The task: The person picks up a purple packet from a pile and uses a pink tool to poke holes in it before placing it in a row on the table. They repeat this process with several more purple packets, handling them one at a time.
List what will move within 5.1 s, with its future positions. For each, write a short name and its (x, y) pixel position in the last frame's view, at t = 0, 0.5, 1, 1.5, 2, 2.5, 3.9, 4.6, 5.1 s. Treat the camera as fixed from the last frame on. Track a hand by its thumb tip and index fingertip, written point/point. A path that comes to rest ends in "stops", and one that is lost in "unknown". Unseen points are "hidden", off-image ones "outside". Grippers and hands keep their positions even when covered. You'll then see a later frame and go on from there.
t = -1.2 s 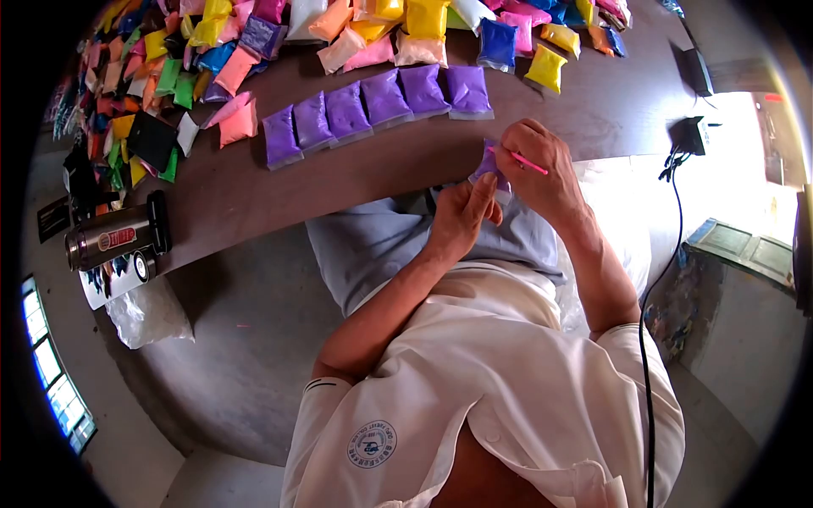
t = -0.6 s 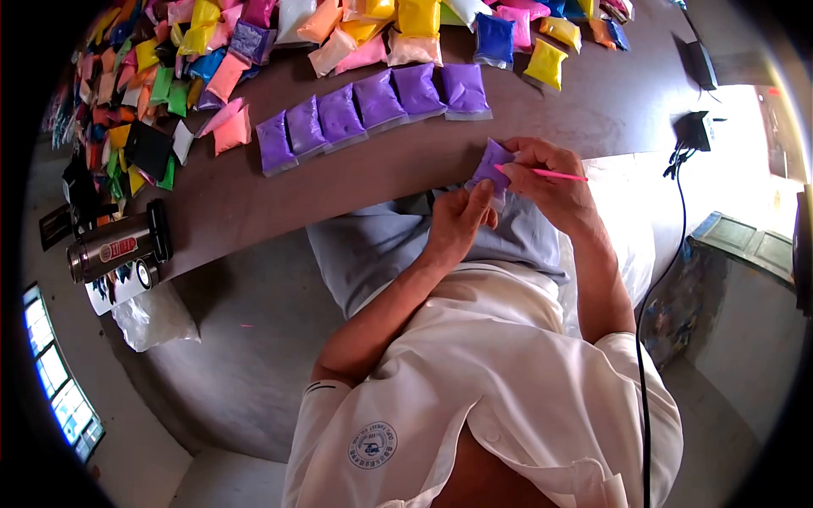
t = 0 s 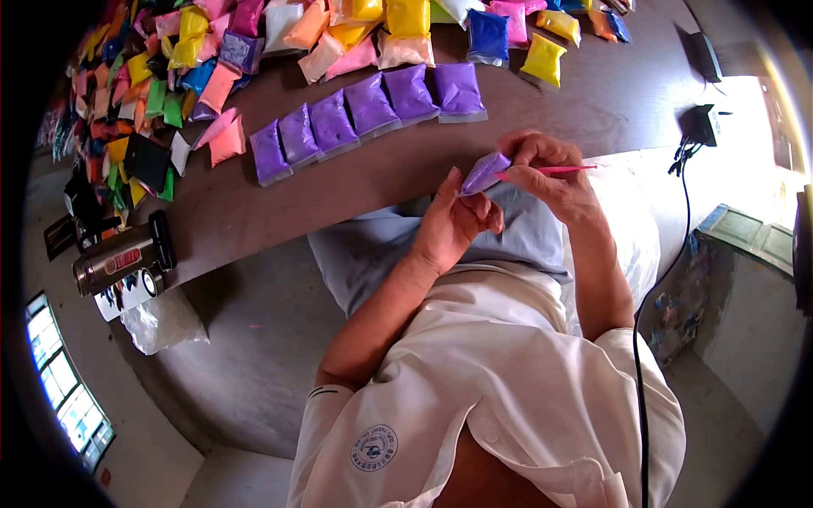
left hand: (443, 164)/(474, 207) (471, 172)/(482, 201) (483, 175)/(490, 205) (502, 179)/(501, 212) (503, 181)/(504, 209) (484, 184)/(487, 217) (486, 191)/(481, 226) (482, 191)/(478, 230) (504, 201)/(500, 235)
right hand: (514, 166)/(521, 168) (531, 172)/(538, 170) (545, 161)/(553, 161) (535, 146)/(547, 151) (532, 150)/(544, 153) (556, 179)/(539, 178) (635, 82)/(645, 83) (512, 26)/(521, 2) (534, 167)/(540, 172)

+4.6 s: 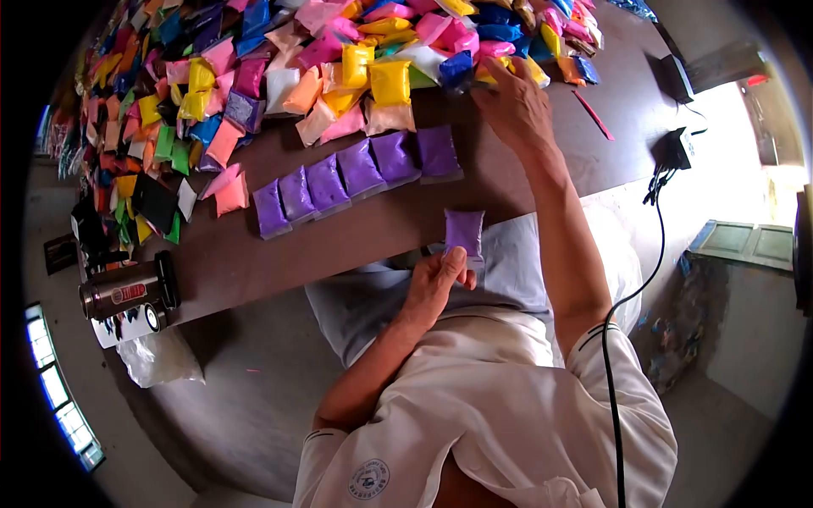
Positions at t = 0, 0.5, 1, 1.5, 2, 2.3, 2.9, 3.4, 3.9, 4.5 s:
left hand: (459, 244)/(459, 278) (479, 252)/(479, 282) (487, 258)/(490, 282) (486, 257)/(488, 282) (484, 257)/(484, 283) (481, 256)/(484, 279) (483, 257)/(486, 282) (485, 259)/(488, 281) (486, 260)/(489, 283) (485, 265)/(482, 292)
right hand: (483, 87)/(491, 62) (504, 219)/(512, 222) (486, 232)/(482, 240) (489, 227)/(482, 229) (492, 235)/(475, 237) (497, 232)/(477, 228) (489, 236)/(474, 233) (491, 233)/(475, 232) (494, 233)/(478, 227) (485, 239)/(476, 240)

